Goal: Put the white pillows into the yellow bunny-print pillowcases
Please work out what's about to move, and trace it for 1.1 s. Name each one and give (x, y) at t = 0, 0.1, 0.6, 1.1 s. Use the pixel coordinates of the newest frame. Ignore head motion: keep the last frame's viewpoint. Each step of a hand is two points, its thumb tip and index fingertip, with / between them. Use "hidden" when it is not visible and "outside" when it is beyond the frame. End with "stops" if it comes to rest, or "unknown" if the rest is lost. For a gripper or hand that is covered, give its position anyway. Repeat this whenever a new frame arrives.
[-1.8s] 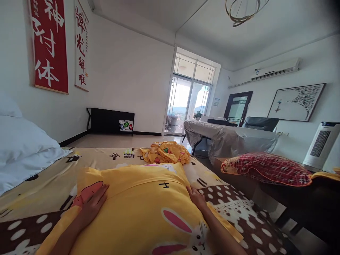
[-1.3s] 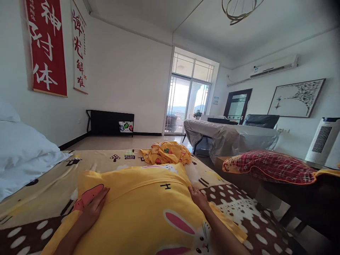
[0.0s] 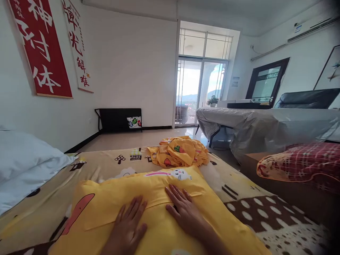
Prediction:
pillow in yellow bunny-print pillowcase: (151, 216) (151, 217) (151, 226) (150, 239)
left hand: (143, 224)/(146, 202) (144, 223)/(146, 202) (118, 240)/(119, 217) (98, 248)/(98, 222)
right hand: (166, 204)/(165, 188) (169, 203)/(168, 187) (192, 206)/(191, 192) (200, 202)/(202, 186)

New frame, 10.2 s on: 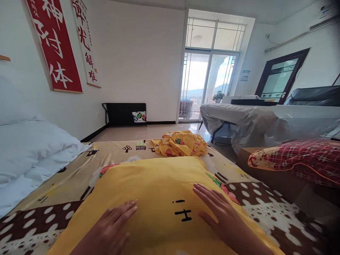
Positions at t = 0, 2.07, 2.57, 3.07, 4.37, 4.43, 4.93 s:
pillow in yellow bunny-print pillowcase: (157, 207) (159, 203) (160, 192) (156, 197) (159, 185) (159, 184) (157, 192)
left hand: (125, 232)/(138, 212) (128, 183)/(132, 177) (151, 167)/(149, 168) (122, 171)/(120, 168) (133, 163)/(134, 158) (141, 166)/(143, 160) (129, 174)/(132, 172)
right hand: (202, 209)/(193, 189) (204, 181)/(201, 170) (164, 165)/(163, 168) (180, 164)/(179, 163) (179, 159)/(176, 155) (174, 162)/(170, 158) (179, 165)/(178, 164)

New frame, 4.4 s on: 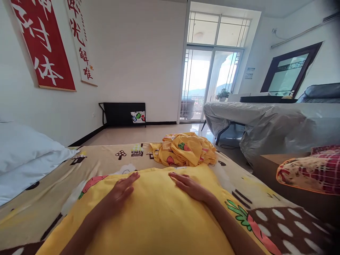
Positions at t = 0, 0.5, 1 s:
pillow in yellow bunny-print pillowcase: (157, 215) (155, 218) (154, 222)
left hand: (131, 185)/(135, 175) (119, 192)/(123, 187) (104, 193)/(107, 183)
right hand: (178, 179)/(172, 171) (184, 178)/(182, 176) (203, 181)/(201, 178)

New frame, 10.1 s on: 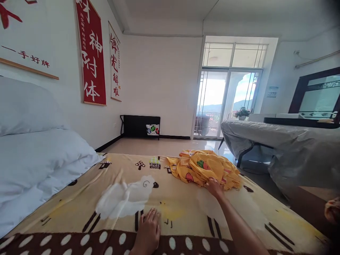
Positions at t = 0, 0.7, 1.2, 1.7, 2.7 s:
empty yellow bunny-print pillowcase: (203, 169) (200, 167) (181, 223) (180, 226) (191, 235)
left hand: (158, 224)/(161, 213) (167, 219)/(168, 208) (147, 203)/(151, 203) (151, 215)/(153, 206) outside/(184, 244)

